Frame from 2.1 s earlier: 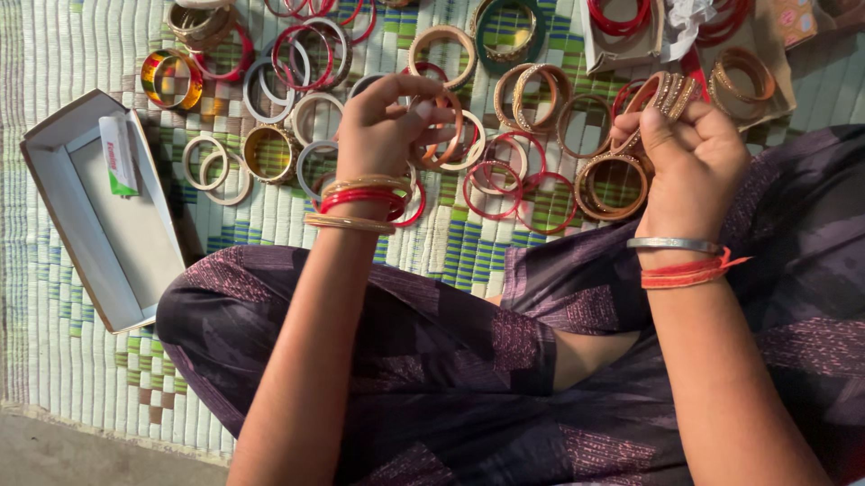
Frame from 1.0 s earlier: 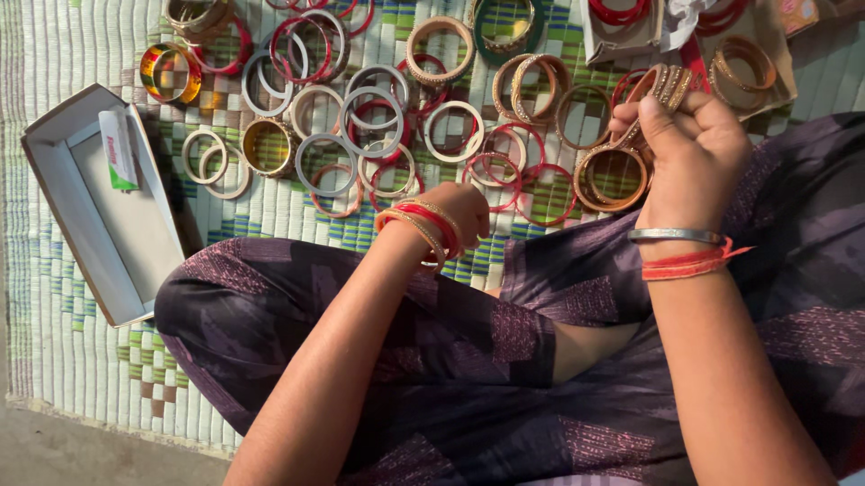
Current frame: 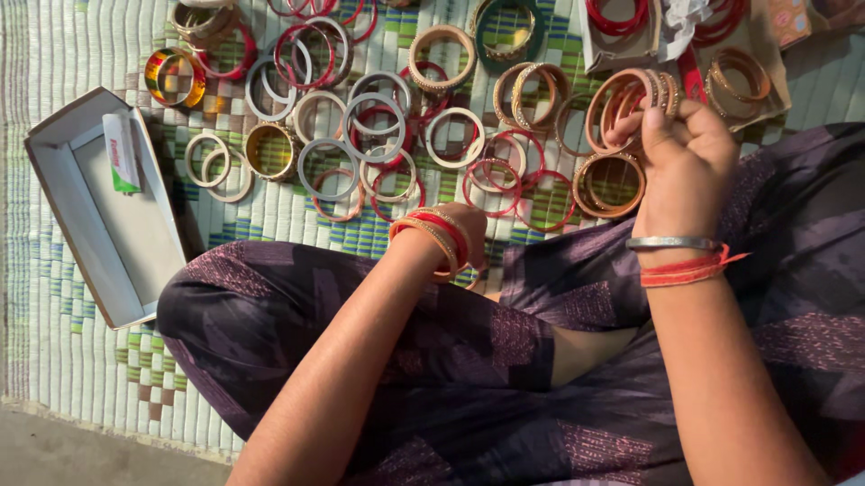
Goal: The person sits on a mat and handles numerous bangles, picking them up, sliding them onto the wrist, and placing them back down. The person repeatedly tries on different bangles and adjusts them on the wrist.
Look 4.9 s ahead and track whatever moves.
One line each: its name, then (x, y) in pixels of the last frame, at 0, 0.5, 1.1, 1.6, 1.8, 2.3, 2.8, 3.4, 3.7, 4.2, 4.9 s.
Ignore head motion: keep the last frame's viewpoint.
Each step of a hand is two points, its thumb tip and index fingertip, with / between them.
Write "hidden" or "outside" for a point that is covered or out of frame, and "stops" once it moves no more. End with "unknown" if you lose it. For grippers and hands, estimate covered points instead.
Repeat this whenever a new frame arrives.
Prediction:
stack of glittery gold bangles: (632, 108) (518, 136) (396, 80) (395, 75) (433, 76) (453, 82) (493, 92) (371, 54) (341, 60) (324, 51) (392, 75)
thin gold bangle: (578, 127) (578, 127) (587, 116) (582, 84) (567, 70) (568, 54) (531, 116) (601, 65) (594, 67) (570, 100) hidden
left hand: (472, 265)/(463, 247) (522, 145)/(525, 154) (421, 83)/(425, 72) (423, 84)/(425, 74) (455, 97)/(458, 79) (454, 77)/(478, 75) (452, 69)/(500, 71) (409, 89)/(393, 77) (358, 66)/(341, 46) (353, 73)/(343, 66) (403, 90)/(384, 83)
right hand: (653, 107)/(647, 108) (499, 186)/(513, 174) (564, 158)/(587, 137) (593, 114)/(599, 103) (596, 96)/(587, 88) (583, 90)/(581, 75) (534, 126)/(552, 91) (590, 88)/(596, 57) (600, 87)/(606, 60) (568, 118)/(566, 93) (541, 153)/(534, 116)

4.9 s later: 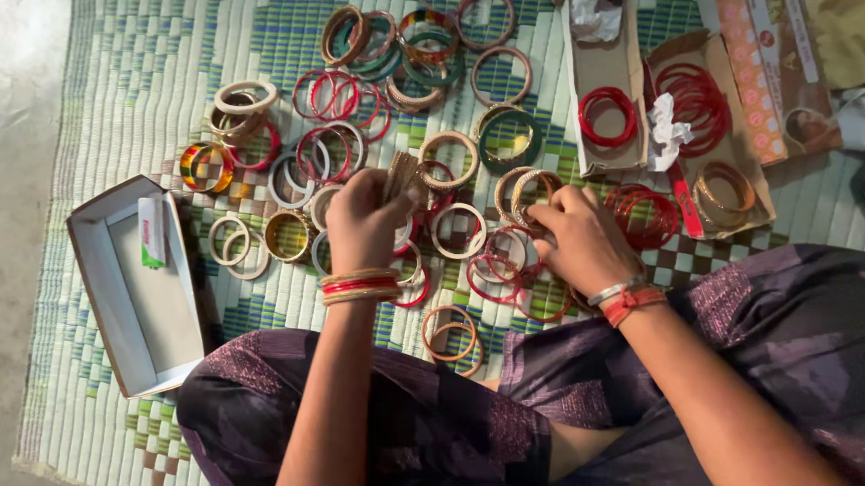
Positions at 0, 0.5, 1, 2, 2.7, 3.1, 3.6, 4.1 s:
stack of glittery gold bangles: (403, 180) (406, 184) (402, 184) (384, 179) (391, 188) (402, 195) (408, 201) (499, 234)
thin gold bangle: hidden hidden hidden (590, 180) (604, 288) stops
pair of studded gold bangles: (530, 197) (527, 201) (545, 172) (560, 196) stops
orange bangles with gold trim: (724, 194) (724, 194) (724, 194) (724, 194) (724, 194) (723, 192) (737, 165) (636, 206)
left hand: (412, 194)/(394, 186) (411, 195)/(395, 188) (407, 193)/(394, 183) (396, 182)/(342, 150) (403, 189)/(357, 162) (411, 197)/(373, 166) (415, 200)/(387, 167) (496, 239)/(495, 198)
right hand: (538, 247)/(531, 214) (554, 232)/(534, 218) (558, 195)/(558, 185) (604, 237)/(583, 218) (622, 252)/(604, 242) (696, 191)/(731, 165) (713, 189)/(719, 177) (626, 229)/(626, 211)

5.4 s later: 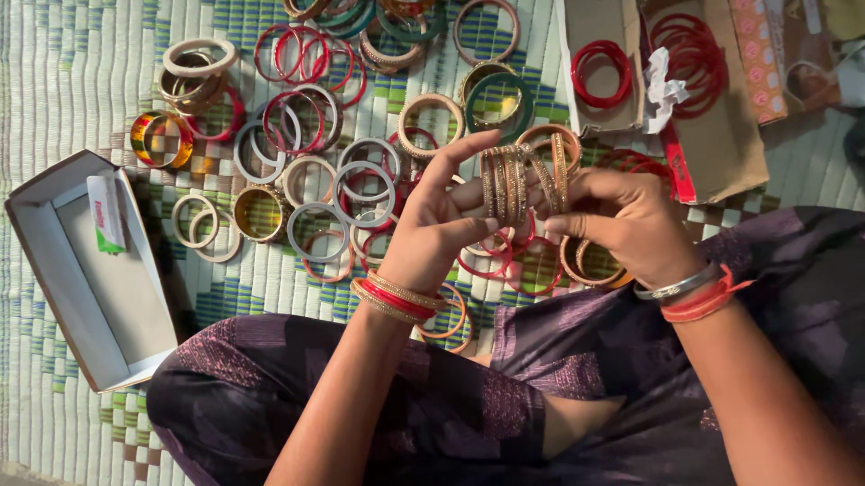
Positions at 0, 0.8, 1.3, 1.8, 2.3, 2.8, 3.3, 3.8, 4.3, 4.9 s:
stack of glittery gold bangles: (504, 186) (502, 187) (499, 201) (502, 204) (492, 190) (500, 186) (489, 182) (343, 155) (320, 163) (431, 214)
orange bangles with gold trim: (554, 175) (547, 180) (539, 187) (537, 190) (539, 177) (556, 173) (568, 168) (515, 188) (398, 204) (498, 214)
left hand: (492, 228)/(493, 133) (500, 219)/(494, 138) (501, 216)/(490, 147) (499, 215)/(488, 152) (495, 213)/(484, 152) (510, 216)/(498, 148) (492, 210)/(483, 143) (335, 168)/(312, 127) (312, 165)/(284, 135) (431, 192)/(447, 187)
right hand: (553, 225)/(552, 216) (540, 232)/(539, 215) (534, 237)/(533, 216) (535, 236)/(538, 220) (544, 216)/(542, 205) (537, 218)/(563, 190) (547, 206)/(574, 182) (499, 207)/(523, 196) (411, 211)/(415, 208) (513, 251)/(511, 226)

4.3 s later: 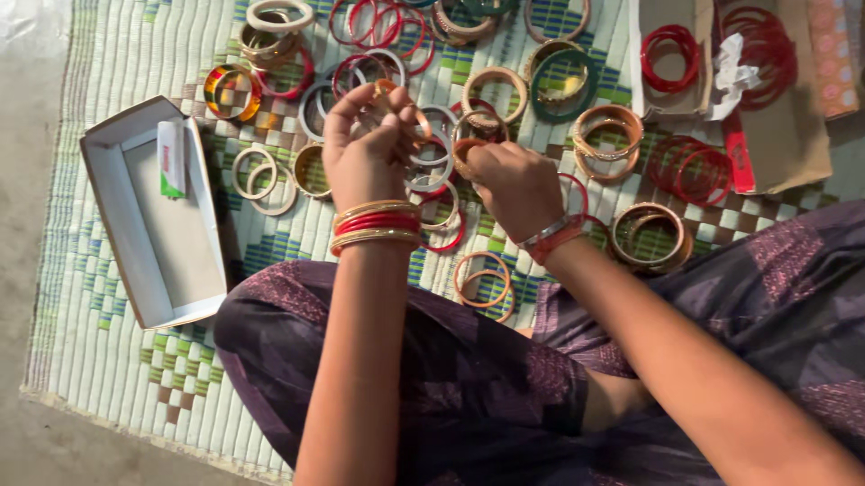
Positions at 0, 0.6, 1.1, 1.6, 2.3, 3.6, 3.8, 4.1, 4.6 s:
stack of glittery gold bangles: (397, 115) (504, 169) (456, 124) (476, 135) (549, 140) (484, 123) (488, 115) (460, 112) (436, 120)
orange bangles with gold trim: (472, 158) (588, 156) (613, 135) (777, 110) (617, 128) (591, 149) (595, 153) (604, 151) (602, 154)
left hand: (390, 116)/(368, 84) (507, 147)/(522, 144) (497, 153)/(487, 148) (477, 136)/(474, 91) (551, 168)/(550, 86) (487, 140)/(491, 95) (488, 143)/(502, 107) (477, 141)/(486, 106) (469, 165)/(468, 128)
right hand: (472, 174)/(479, 170) (587, 204)/(587, 181) (620, 155)/(610, 155) (787, 92)/(769, 89) (636, 150)/(623, 145) (627, 149)/(605, 145) (625, 152)/(602, 146) (641, 139)/(617, 139) (650, 130)/(633, 140)

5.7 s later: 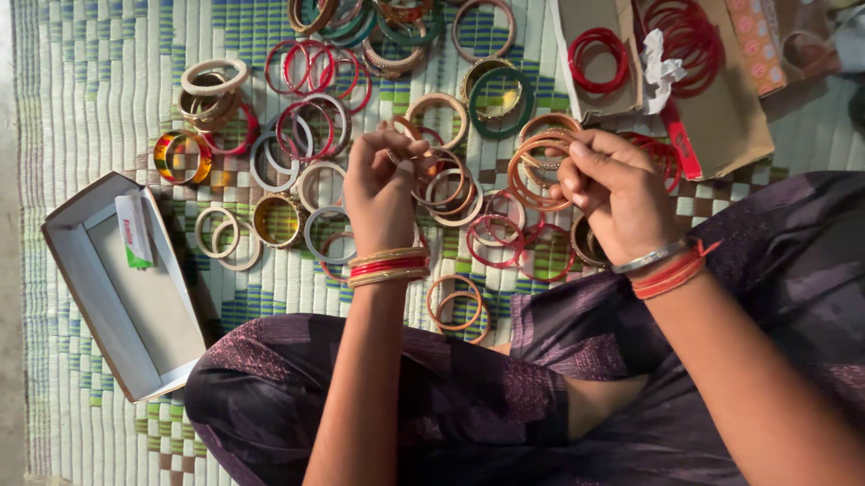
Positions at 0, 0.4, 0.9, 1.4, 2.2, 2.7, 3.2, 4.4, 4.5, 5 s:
stack of glittery gold bangles: (409, 146) (409, 144) (401, 135) (401, 124) (390, 128) (425, 168) (311, 169) (329, 189) stops
orange bangles with gold trim: (545, 170) (546, 171) (543, 176) (541, 171) (556, 168) (580, 151) (587, 147) (719, 149) stops
left hand: (409, 158)/(407, 138) (416, 158)/(393, 120) (419, 161)/(414, 127) (416, 163)/(411, 136) (410, 165)/(402, 141) (458, 191)/(446, 186) (346, 172)/(337, 162) (500, 237)/(497, 222) (521, 255)/(518, 247) (514, 294)/(526, 268)
right hand: (580, 143)/(557, 151) (581, 144)/(561, 153) (577, 149)/(563, 155) (578, 144)/(563, 154) (593, 142)/(571, 149) (622, 125)/(604, 135) (613, 132)/(593, 145) (566, 237)/(582, 161) (521, 329)/(482, 263) (482, 360)/(434, 299)

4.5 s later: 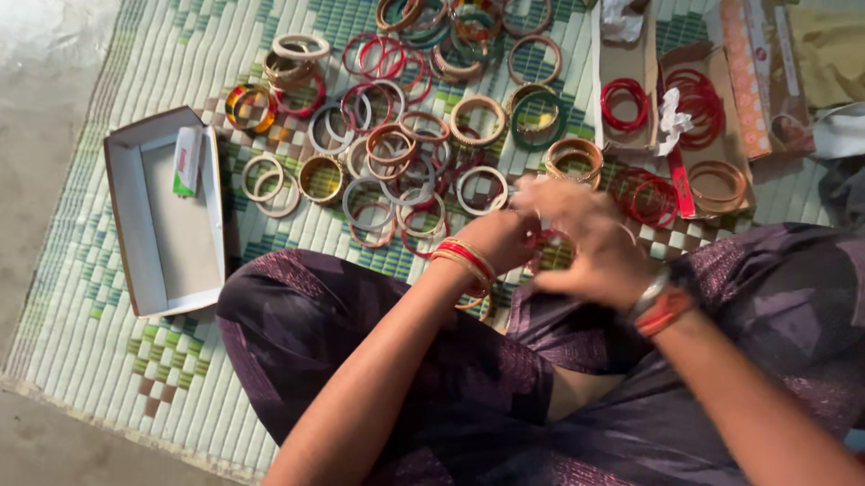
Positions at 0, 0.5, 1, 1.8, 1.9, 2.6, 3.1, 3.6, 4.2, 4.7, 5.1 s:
thin gold bangle: (602, 240) (602, 240) (602, 240) (602, 240) (602, 240) (602, 240) (602, 240) (602, 240) (609, 229) (582, 190) (563, 169)
single orange-gold bangle: hidden hidden (518, 225) (521, 205) (527, 207) (515, 292) (510, 289) (520, 285) stops
left hand: (534, 244)/(531, 241) (515, 288)/(529, 269) (521, 279)/(538, 265) (532, 275)/(546, 269) (522, 273)/(539, 268) (462, 150)/(459, 141) (493, 169)/(492, 148) (494, 151)/(503, 151) (523, 184)/(520, 169) (573, 216)/(566, 212) (563, 189)/(559, 186)
right hand: (537, 281)/(524, 205) (499, 302)/(475, 231) (501, 283)/(480, 222) (512, 281)/(494, 209) (518, 277)/(501, 205) (508, 321)/(527, 269) (502, 308)/(523, 258) (623, 233)/(634, 212) (634, 226)/(636, 212) (593, 191)/(602, 173) (596, 211)/(589, 152)

